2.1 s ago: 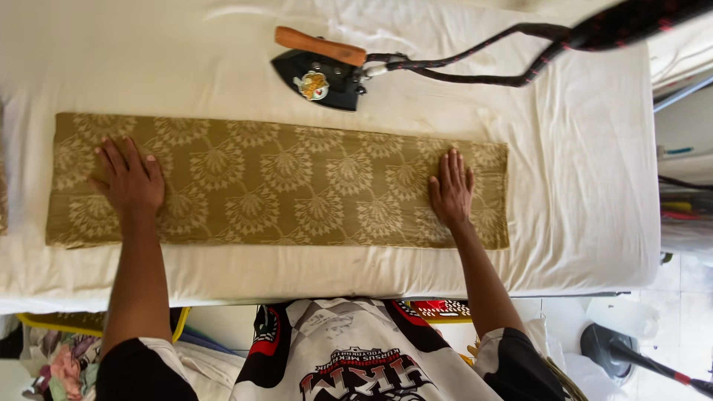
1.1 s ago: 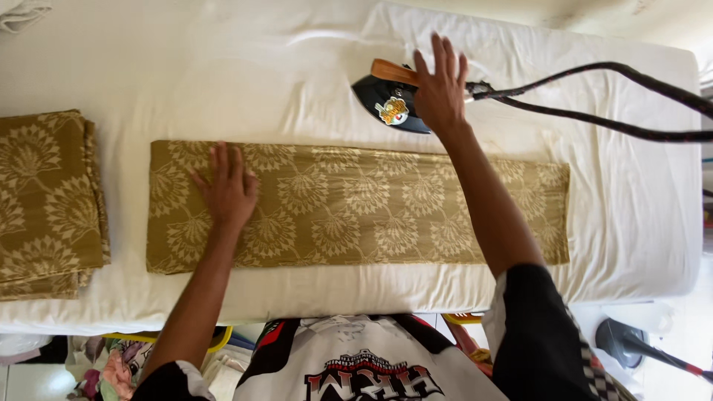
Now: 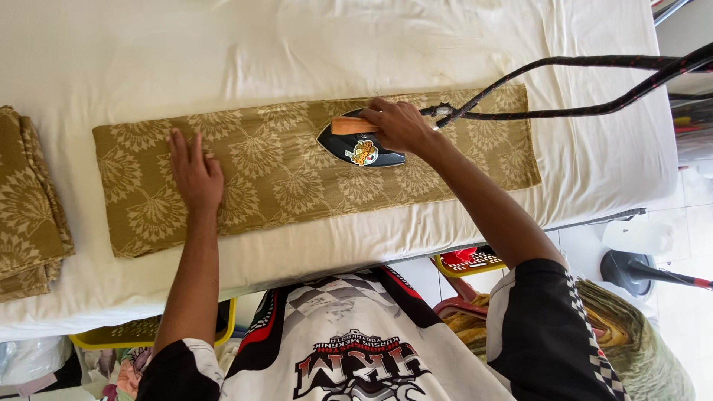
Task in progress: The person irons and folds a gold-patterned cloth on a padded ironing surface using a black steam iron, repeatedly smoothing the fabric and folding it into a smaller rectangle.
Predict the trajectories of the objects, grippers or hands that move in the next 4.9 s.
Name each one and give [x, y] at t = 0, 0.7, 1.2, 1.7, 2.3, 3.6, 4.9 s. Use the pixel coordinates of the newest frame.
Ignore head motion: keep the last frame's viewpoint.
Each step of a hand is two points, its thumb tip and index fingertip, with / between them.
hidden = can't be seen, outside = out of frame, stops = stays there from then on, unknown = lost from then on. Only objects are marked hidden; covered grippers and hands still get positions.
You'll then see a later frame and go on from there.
black steam iron with wooden handle: [363, 139] [363, 163] [363, 154] [371, 137] [404, 136] [432, 155] [510, 160]
left hand: [212, 155]/[203, 130] [196, 154]/[190, 133] [215, 156]/[202, 134] [222, 153]/[208, 129] [279, 165]/[269, 142] [329, 175]/[316, 153] [364, 165]/[365, 143]
right hand: [378, 133]/[362, 115] [366, 165]/[374, 162] [371, 158]/[374, 156] [376, 136]/[383, 137] [418, 136]/[419, 135] [450, 155]/[452, 149] [534, 161]/[539, 159]

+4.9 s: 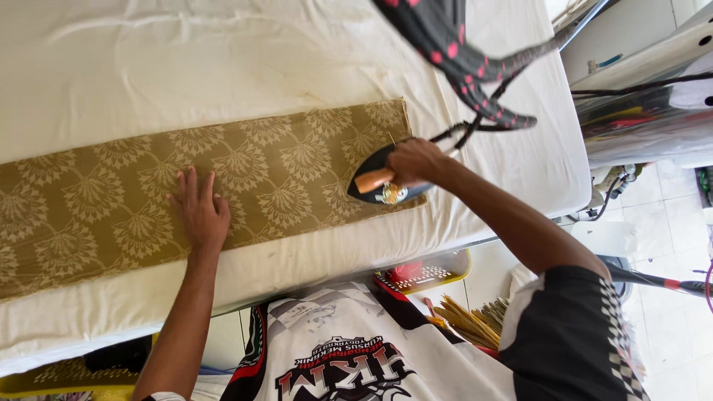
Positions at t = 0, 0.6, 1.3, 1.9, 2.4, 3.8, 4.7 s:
black steam iron with wooden handle: [390, 178] [396, 111] [425, 187] [321, 144] [325, 145] [181, 152] [128, 142]
left hand: [215, 198]/[212, 174] [194, 200]/[193, 179] [214, 190]/[220, 171] [153, 229]/[144, 207] [130, 241]/[118, 222] [24, 279]/outside outside
right hand: [397, 180]/[405, 178] [405, 109]/[412, 106] [432, 193]/[434, 189] [328, 149]/[328, 143] [327, 148]/[336, 141] [178, 148]/[193, 140] [121, 142]/[136, 126]

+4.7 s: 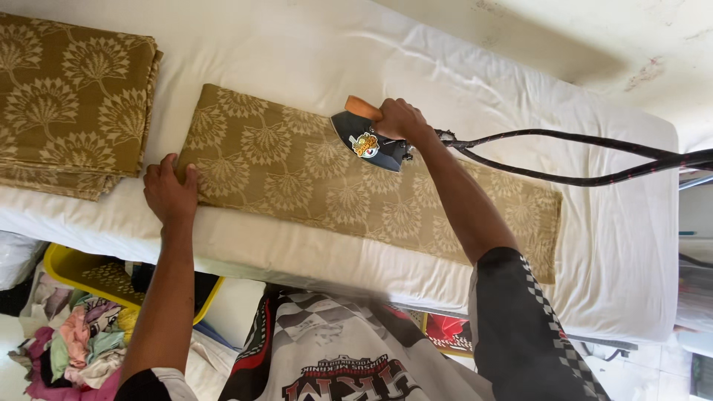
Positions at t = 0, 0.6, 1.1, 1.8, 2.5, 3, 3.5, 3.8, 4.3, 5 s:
black steam iron with wooden handle: [371, 135] [330, 143] [258, 125] [218, 125] [207, 177] [200, 199] [298, 134] [278, 213] [282, 167] [244, 157]
left hand: [191, 169]/[176, 158] [182, 165]/[174, 162] [170, 180]/[161, 172] [166, 197]/[155, 191] [105, 173]/[100, 173] [92, 159]/[85, 158] [157, 164]/[154, 163] [176, 154]/[174, 151] [184, 154]/[182, 149] [156, 159]/[151, 154]
right hand: [373, 133]/[380, 126] [330, 135]/[338, 128] [253, 112]/[265, 114] [207, 118]/[222, 107] [193, 172]/[212, 169] [189, 194]/[203, 188] [293, 130]/[306, 120] [276, 211]/[289, 209] [275, 162]/[286, 161] [234, 154]/[245, 153]

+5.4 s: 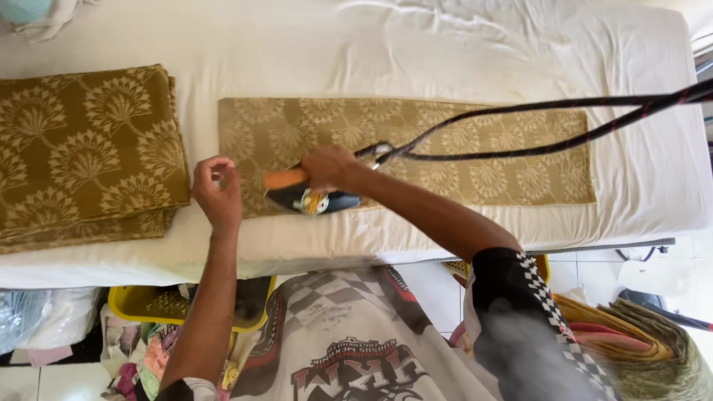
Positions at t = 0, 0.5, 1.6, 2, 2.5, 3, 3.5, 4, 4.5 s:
black steam iron with wooden handle: [312, 189] [389, 167] [468, 192] [478, 88] [479, 62] stops
left hand: [231, 165]/[227, 162] [295, 172]/[295, 167] [404, 143]/[404, 139] [441, 142]/[445, 138] [443, 153]/[446, 150] [549, 140]/[552, 135] [539, 85]/[546, 76] [509, 74]/[520, 64] [579, 123]/[583, 111]
right hand: [311, 183]/[315, 178] [401, 159]/[405, 154] [491, 192]/[488, 191] [499, 79]/[496, 68] [495, 33]/[497, 28] [557, 159]/[560, 150] [598, 190]/[609, 181] [599, 190]/[610, 180] [595, 187]/[599, 189]

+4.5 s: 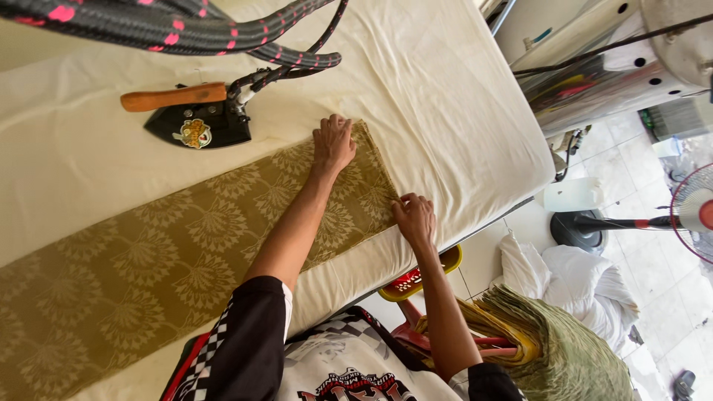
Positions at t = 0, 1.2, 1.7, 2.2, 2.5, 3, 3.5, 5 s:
long gold-patterned cloth: [184, 251] [91, 308] [92, 308] [83, 314] [75, 313] [92, 301] stops
left hand: [350, 138]/[350, 122] [102, 239]/[122, 229] [93, 234]/[83, 221] [89, 246]/[80, 233] [180, 195]/[183, 190] [238, 171]/[225, 173] [242, 165]/[230, 175] [233, 193]/[238, 185]
right hand: [393, 203]/[402, 200] [148, 349]/[139, 341] [122, 357]/[114, 348] [124, 365]/[127, 363] [246, 295]/[247, 284] [273, 279]/[283, 280] [272, 289]/[283, 296] [277, 274]/[273, 270]

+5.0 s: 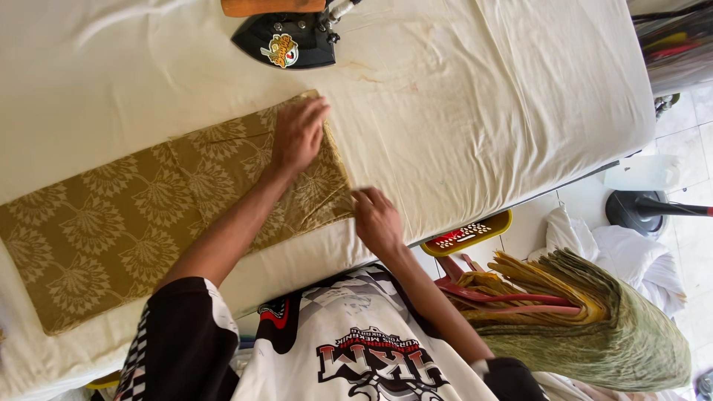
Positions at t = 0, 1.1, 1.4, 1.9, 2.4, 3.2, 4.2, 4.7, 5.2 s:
black steam iron with wooden handle: [286, 35] [286, 35] [286, 35] [286, 35] [282, 69] [304, 150] [307, 140] [296, 125] [327, 190]
left hand: [320, 116]/[326, 107] [240, 122]/[224, 97] [202, 133]/[182, 110] [203, 152]/[179, 124] [202, 186]/[178, 157] [184, 176]/[172, 158] [153, 241]/[157, 236] [182, 236]/[173, 232] [204, 242]/[195, 248]
right hand: [354, 204]/[349, 200] [278, 220]/[283, 180] [250, 232]/[244, 198] [250, 85]/[215, 67] [280, 45]/[261, 27] [304, 153]/[294, 146] [306, 148]/[313, 139] [297, 132]/[300, 123] [327, 196]/[332, 188]

